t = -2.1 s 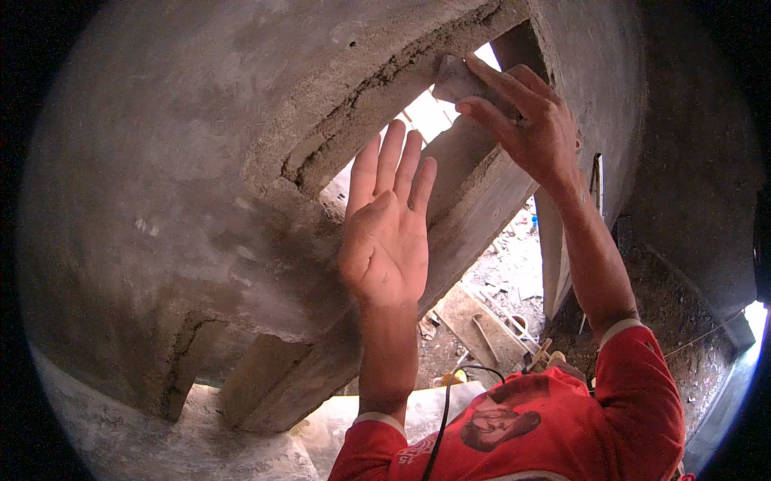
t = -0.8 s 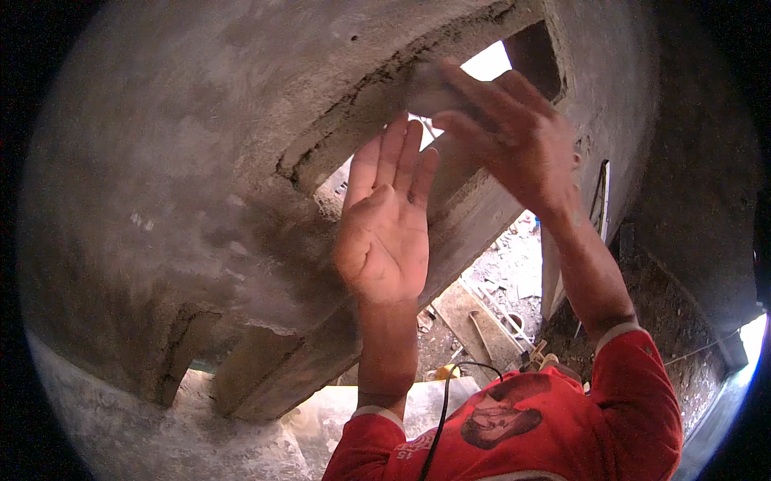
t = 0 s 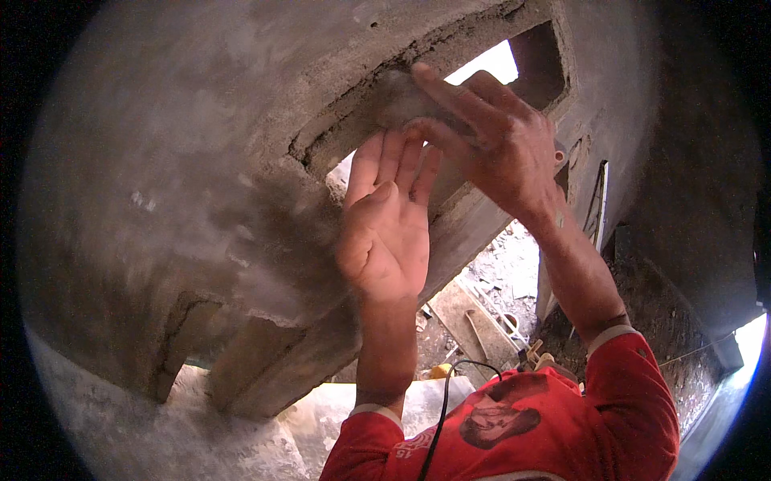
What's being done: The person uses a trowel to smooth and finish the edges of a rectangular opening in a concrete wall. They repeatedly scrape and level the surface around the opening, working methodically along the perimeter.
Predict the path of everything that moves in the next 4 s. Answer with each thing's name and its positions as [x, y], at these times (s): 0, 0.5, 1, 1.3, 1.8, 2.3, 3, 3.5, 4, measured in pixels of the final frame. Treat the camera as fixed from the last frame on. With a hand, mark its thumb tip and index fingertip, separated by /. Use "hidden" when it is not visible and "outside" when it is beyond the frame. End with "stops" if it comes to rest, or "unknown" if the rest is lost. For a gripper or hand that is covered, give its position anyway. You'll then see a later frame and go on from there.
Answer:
small metal trowel: [412, 101] [451, 92] [433, 97] [423, 100] [364, 132] [552, 179] [489, 75] [478, 72] [438, 81]
left hand: [375, 188]/[385, 119] [380, 187]/[391, 119] [377, 190]/[384, 124] [378, 195]/[383, 125] [427, 205]/[413, 148] [407, 148]/[367, 90] [436, 139]/[417, 112] [403, 138]/[401, 103] [403, 142]/[396, 108]
right hand: [437, 128]/[437, 71] [446, 126]/[449, 71] [439, 130]/[441, 70] [437, 133]/[441, 72] [393, 159]/[384, 97] [537, 186]/[555, 157] [490, 102]/[500, 58] [473, 102]/[481, 53] [445, 110]/[452, 56]

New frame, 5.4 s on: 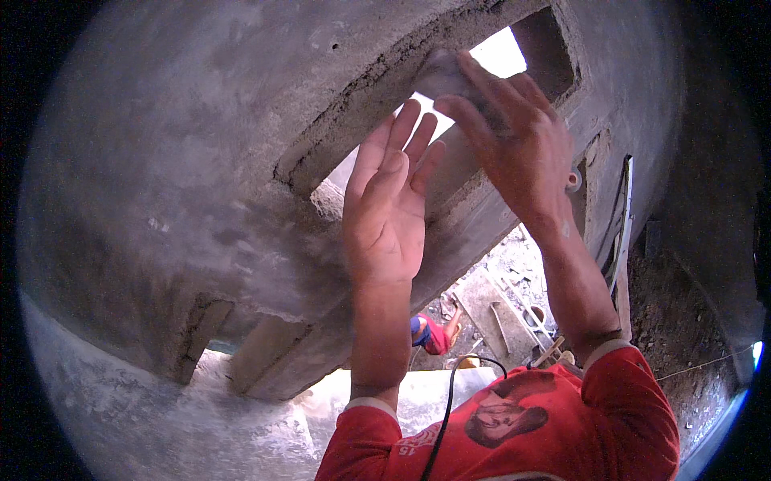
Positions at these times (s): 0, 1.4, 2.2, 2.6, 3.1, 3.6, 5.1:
small metal trowel: [451, 82] [439, 88] [660, 222] [640, 285] [636, 300] [644, 314] [639, 314]
left hand: [392, 150]/[397, 113] [389, 160]/[401, 109] [627, 126]/[618, 100] [490, 207]/[459, 172] [603, 188]/[576, 149] [550, 96]/[526, 77] [635, 115]/[597, 65]
right hand: [451, 126]/[452, 79] [468, 115]/[461, 67] [654, 237]/[667, 220] [639, 290]/[643, 284] [636, 304]/[642, 300] [643, 320]/[644, 317] [641, 317]/[635, 322]

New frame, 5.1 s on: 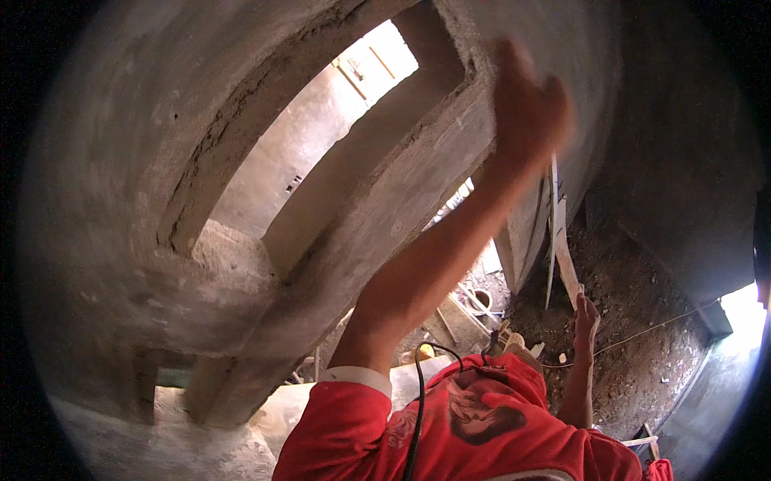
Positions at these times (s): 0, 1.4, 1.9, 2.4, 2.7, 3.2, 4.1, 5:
small metal trowel: [581, 291] [555, 260] [563, 270] [566, 280] [566, 288] [567, 300] [559, 301] [439, 48]
left hand: [545, 97]/[500, 47] [550, 52]/[463, 20] [530, 56]/[457, 27] [491, 33]/[427, 18] [509, 60]/[460, 23] [478, 58]/[460, 21] [503, 92]/[511, 59] [438, 303]/[459, 285]
right hand: [583, 294]/[578, 300] [549, 268]/[557, 260] [558, 281]/[563, 274] [560, 289]/[563, 284] [560, 296]/[563, 290] [562, 304]/[568, 298] [557, 304]/[557, 298] [433, 64]/[450, 38]

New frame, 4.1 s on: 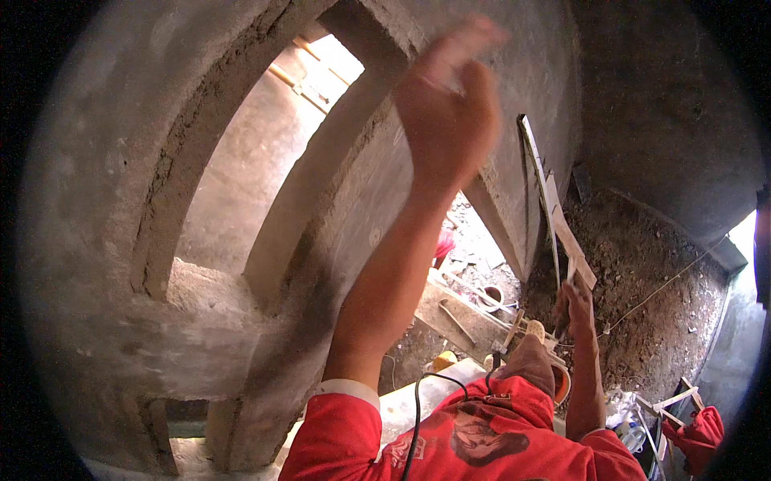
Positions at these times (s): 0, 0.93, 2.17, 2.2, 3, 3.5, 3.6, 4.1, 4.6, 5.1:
small metal trowel: [570, 277] [378, 41] [354, 35] [359, 37] [603, 226] [631, 258] [628, 247] [577, 235] [571, 260] [469, 276]
left hand: [452, 64]/[452, 29] [436, 308]/[455, 284] [455, 345]/[474, 319] [454, 347]/[473, 321] [369, 18]/[348, 4] [389, 36]/[342, 46] [426, 26]/[371, 39] [416, 26]/[353, 1] [434, 55]/[430, 70] [197, 400]/[185, 391]
right hand: [569, 281]/[567, 274] [375, 57]/[388, 29] [371, 50]/[384, 50] [368, 52]/[382, 51] [602, 246]/[603, 244] [630, 254]/[625, 262] [629, 252]/[625, 261] [581, 244]/[579, 253] [567, 257]/[562, 260] [485, 291]/[481, 284]

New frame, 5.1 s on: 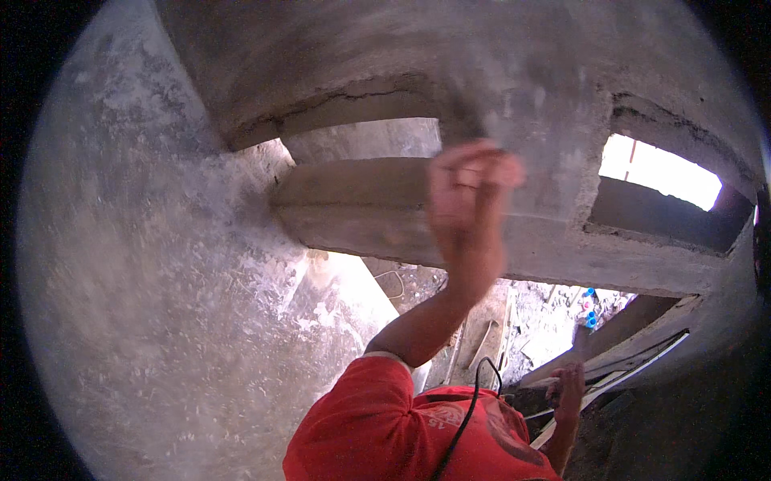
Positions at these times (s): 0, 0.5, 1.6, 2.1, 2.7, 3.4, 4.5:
small metal trowel: [578, 349] [540, 282] [516, 155] [513, 154] [508, 181] [487, 152] [492, 100]
left hand: [502, 175]/[482, 148] [362, 130]/[390, 111] [342, 116]/[398, 117] [346, 118]/[391, 113] [354, 123]/[403, 115] [353, 120]/[403, 110] [346, 115]/[403, 114]
right hand: [574, 367]/[573, 361] [532, 307]/[552, 276] [519, 202]/[533, 155] [512, 202]/[534, 151] [503, 224]/[531, 179] [488, 197]/[507, 150] [500, 166]/[519, 116]

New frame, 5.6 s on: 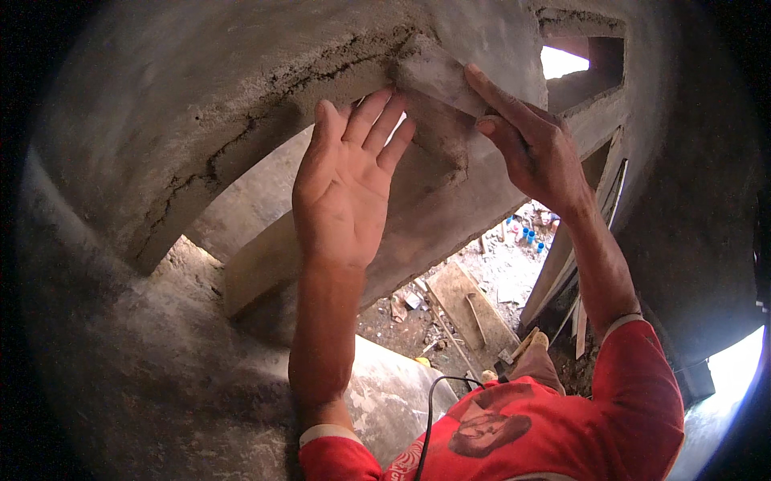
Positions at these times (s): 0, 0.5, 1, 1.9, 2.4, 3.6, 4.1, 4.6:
small metal trowel: [446, 82] [437, 93] [430, 100] [451, 103] [436, 95] [429, 91] [464, 82] [405, 114]
left hand: [306, 109]/[370, 87] [311, 113]/[367, 94] [337, 114]/[367, 92] [311, 120]/[357, 97] [305, 119]/[355, 100] [295, 115]/[355, 97] [287, 117]/[347, 102] [284, 121]/[341, 99]
right hand: [483, 128]/[478, 72] [468, 144]/[463, 88] [469, 150]/[462, 95] [475, 152]/[472, 91] [486, 140]/[468, 85] [477, 133]/[455, 74] [508, 124]/[480, 66] [455, 157]/[433, 102]

